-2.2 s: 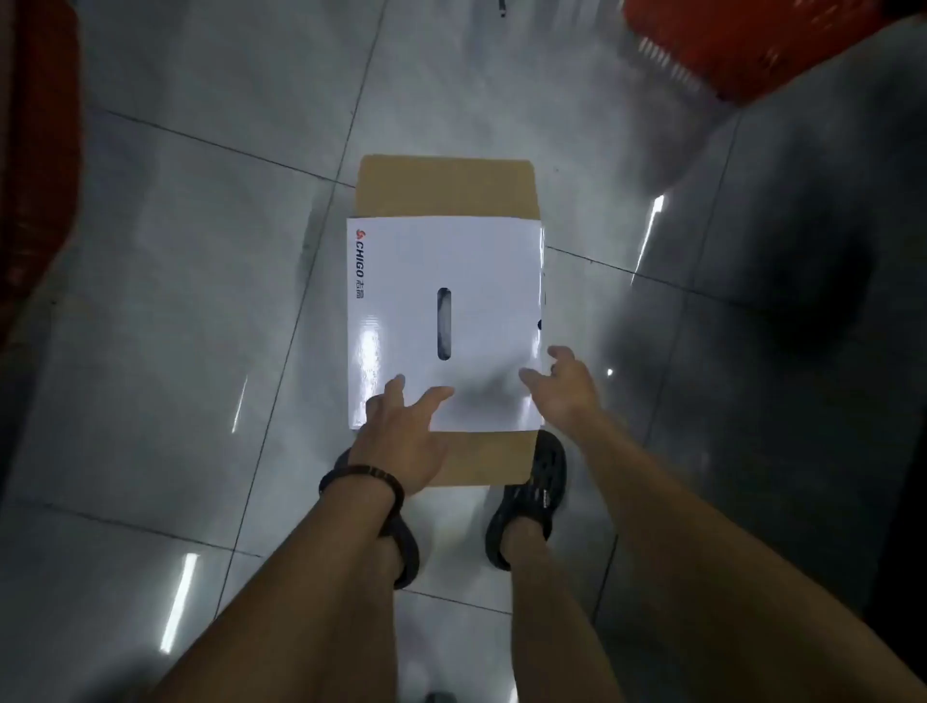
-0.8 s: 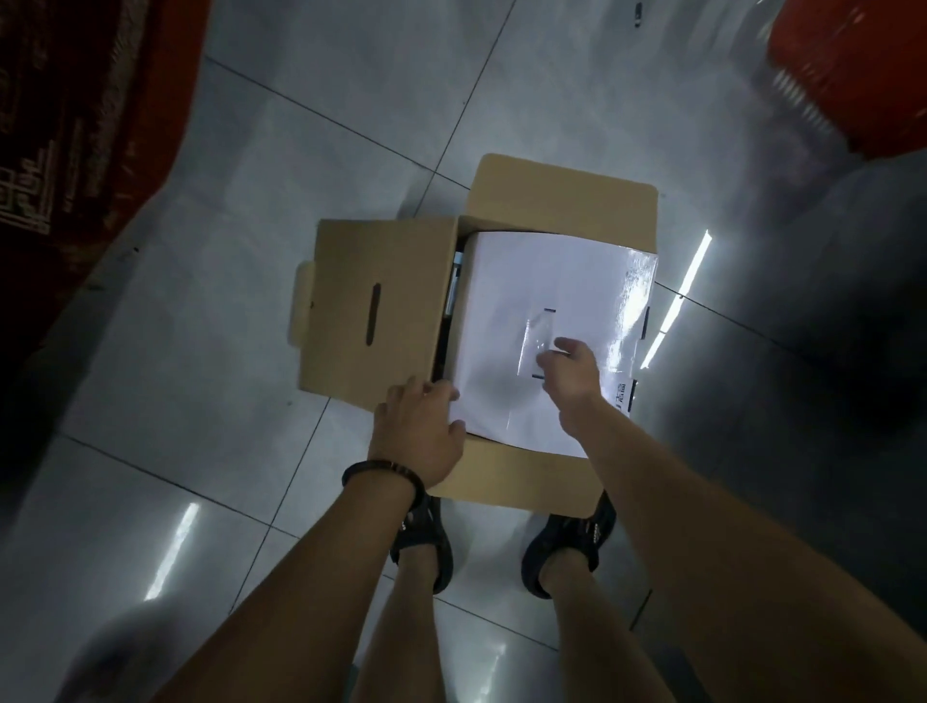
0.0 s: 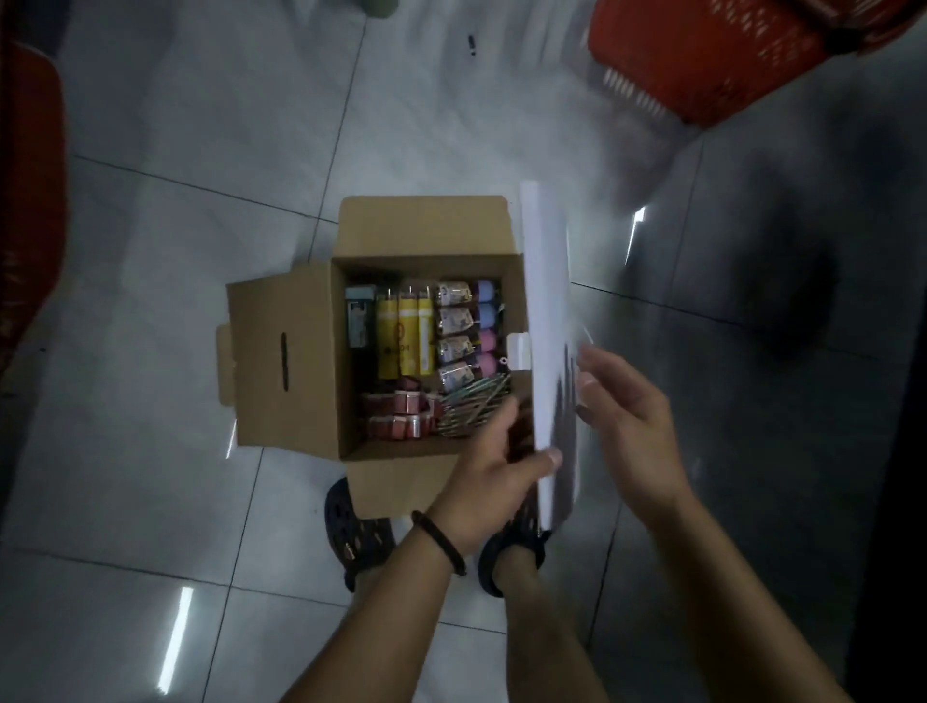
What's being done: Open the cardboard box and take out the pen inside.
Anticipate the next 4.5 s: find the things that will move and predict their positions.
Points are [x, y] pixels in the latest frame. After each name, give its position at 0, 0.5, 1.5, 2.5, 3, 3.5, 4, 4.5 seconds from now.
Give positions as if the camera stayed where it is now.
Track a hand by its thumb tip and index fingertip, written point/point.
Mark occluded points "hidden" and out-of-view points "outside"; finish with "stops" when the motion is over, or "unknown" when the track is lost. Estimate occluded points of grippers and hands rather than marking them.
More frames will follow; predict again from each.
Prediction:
bunch of pink pens: [472, 416] [472, 416] [488, 414] [439, 382] hidden hidden hidden hidden
left hand: [555, 458]/[556, 393] [527, 435]/[532, 446] [471, 416]/[478, 388] [440, 400]/[446, 417] unknown
right hand: [586, 376]/[577, 348] [698, 402]/[714, 371] [522, 389]/[517, 394] [512, 398]/[506, 410] unknown

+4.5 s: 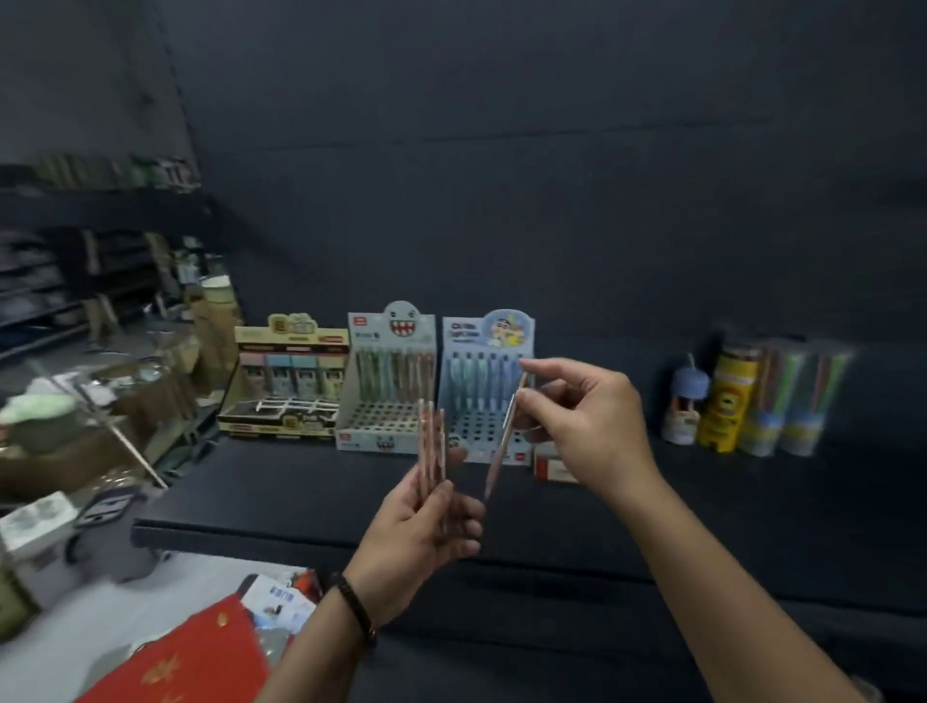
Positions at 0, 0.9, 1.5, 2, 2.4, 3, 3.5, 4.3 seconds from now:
bunch of pink pens: [432, 452] [350, 391] [355, 389] [356, 389] [352, 385] [358, 391] [343, 377] [346, 382]
brownish pink pen: [503, 439] [396, 370] stops
translucent pink pen: hidden hidden hidden hidden [372, 381] [376, 387] [408, 370] hidden
left hand: [450, 486]/[463, 467] [353, 403]/[372, 398] [356, 410]/[374, 399] [358, 414]/[373, 401] [359, 413]/[370, 406] [363, 416]/[371, 409] [346, 397]/[343, 416] [357, 408]/[369, 404]
right hand: [522, 394]/[522, 366] [396, 344]/[398, 338] [388, 348]/[387, 342] [391, 359]/[389, 350] [359, 360]/[370, 347] [370, 364]/[379, 341] [404, 350]/[408, 333] [360, 359]/[365, 357]

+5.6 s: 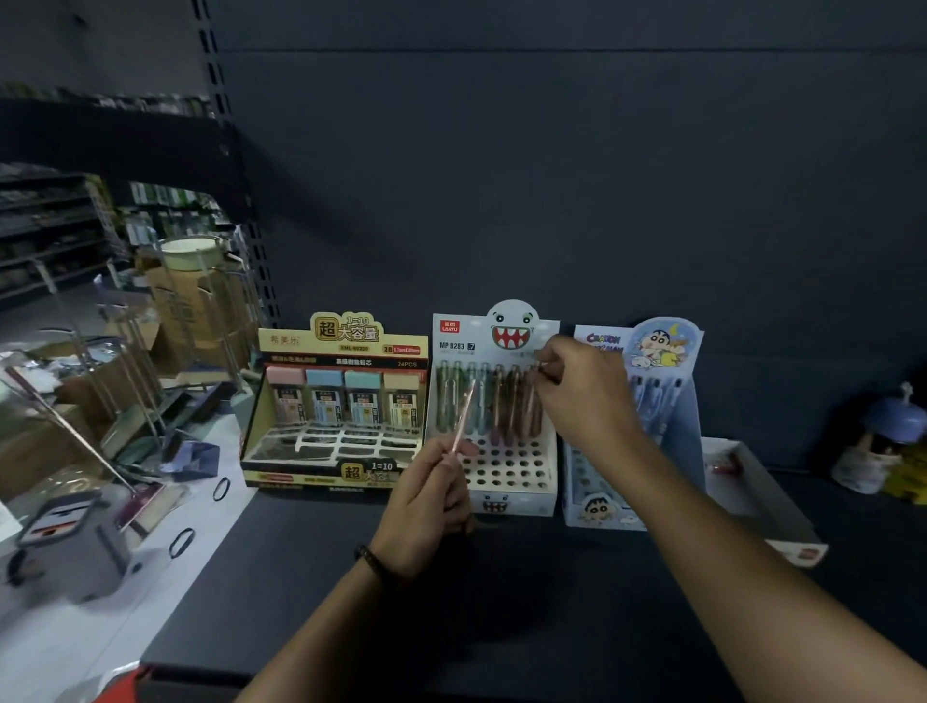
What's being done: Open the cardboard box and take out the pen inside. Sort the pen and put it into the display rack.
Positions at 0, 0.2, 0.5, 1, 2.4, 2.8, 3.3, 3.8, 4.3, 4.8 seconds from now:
bunch of pink pens: [463, 420] [471, 423] [467, 418] [507, 408] [540, 412] stops
left hand: [450, 454]/[475, 458] [458, 456]/[483, 449] [451, 455]/[476, 445] [474, 469]/[478, 444] [624, 616]/[650, 604] outside unknown
right hand: [538, 369]/[537, 359] [532, 381]/[529, 381] [525, 369]/[522, 358] [522, 379]/[530, 343] [742, 638]/[743, 628] outside unknown

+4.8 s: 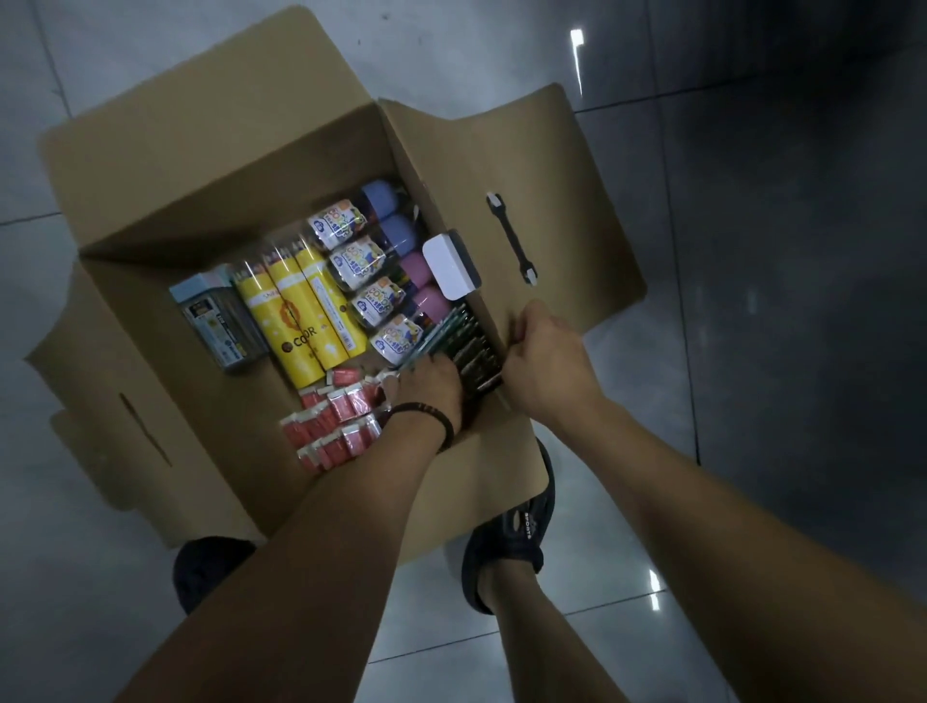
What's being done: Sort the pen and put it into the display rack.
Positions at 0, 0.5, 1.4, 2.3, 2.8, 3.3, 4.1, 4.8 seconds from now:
left hand: [438, 398]/[435, 368] [446, 369]/[445, 368] unknown

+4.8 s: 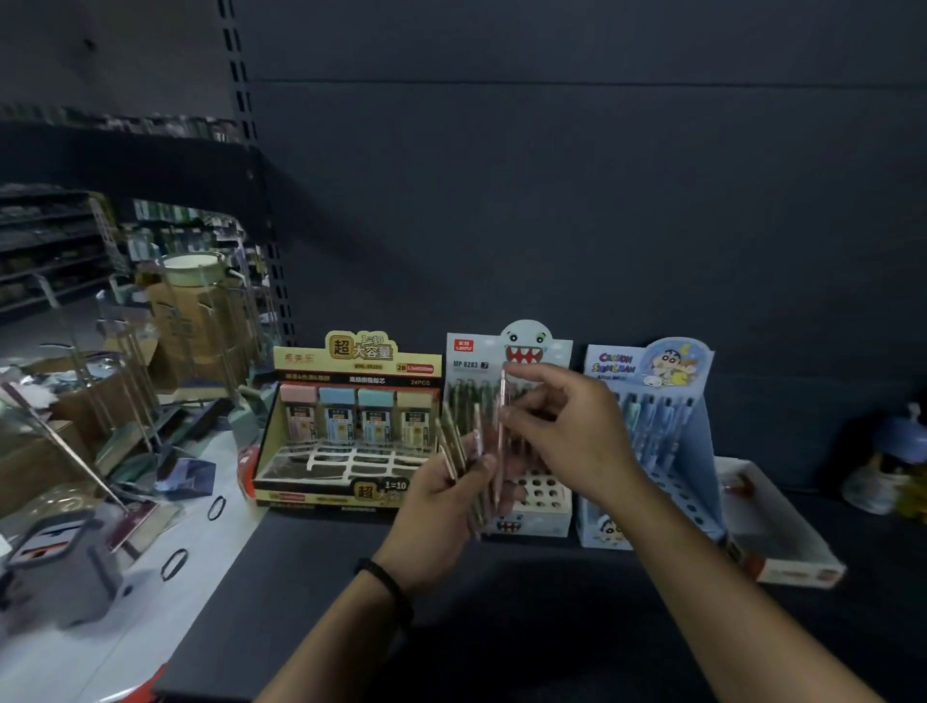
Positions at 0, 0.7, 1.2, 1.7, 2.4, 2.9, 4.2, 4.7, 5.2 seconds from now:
bunch of pink and green pens: [463, 461] [473, 476] [482, 475] [478, 483] [476, 480] [481, 479] [432, 438] [440, 442] [466, 436]
pink pen: [501, 435] [550, 422] [541, 431] stops
pink pen: hidden hidden [499, 461] [511, 462] [563, 426] [556, 430] hidden hidden hidden
light green pen: hidden hidden [478, 453] [483, 454] [481, 452] [493, 443] [469, 412] [468, 419] hidden
left hand: [489, 459]/[509, 444] [492, 489]/[504, 448] [495, 485]/[514, 467] [504, 487]/[516, 477] [494, 497]/[507, 482] [495, 490]/[501, 468] [447, 477]/[430, 424] [448, 475]/[439, 456] [469, 487]/[458, 460]
right hand: [505, 411]/[508, 360] [559, 394]/[558, 354] [547, 412]/[537, 386] [509, 438]/[513, 416] [564, 390]/[569, 372] [560, 395]/[552, 388] [467, 384]/[468, 362] [468, 397]/[468, 384] [465, 423]/[471, 395]

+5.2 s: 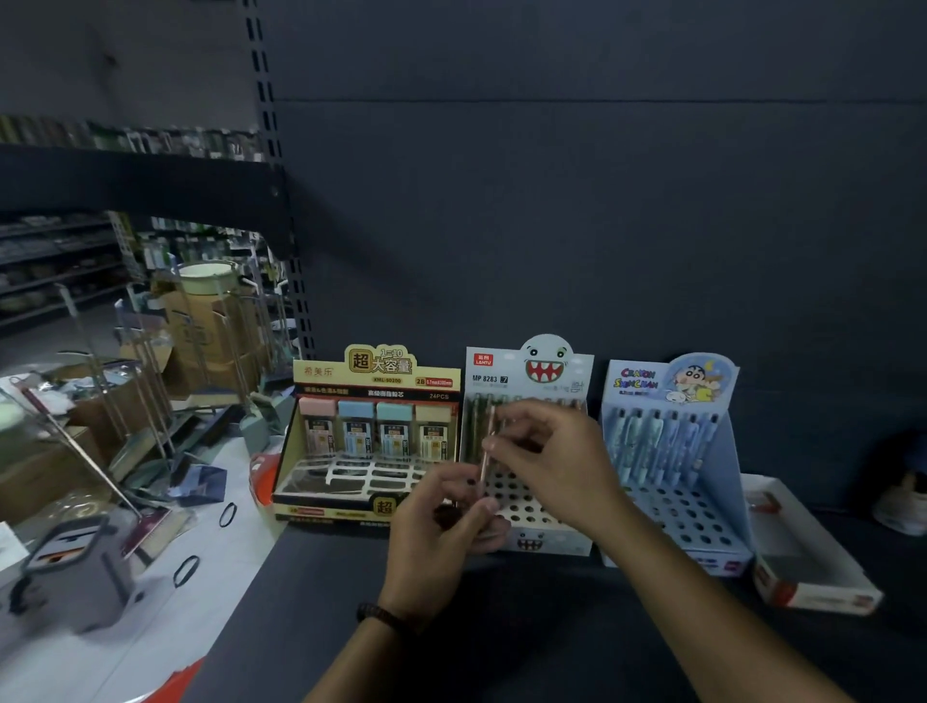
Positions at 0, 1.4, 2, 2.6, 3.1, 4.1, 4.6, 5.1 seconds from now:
bunch of pink and green pens: [487, 452] [529, 454] [532, 451] hidden hidden hidden hidden hidden
left hand: [489, 504]/[479, 477] [503, 541]/[514, 528] [524, 562]/[542, 555] unknown
right hand: [486, 440]/[492, 411] [535, 431]/[530, 413] [653, 568]/[648, 564] unknown

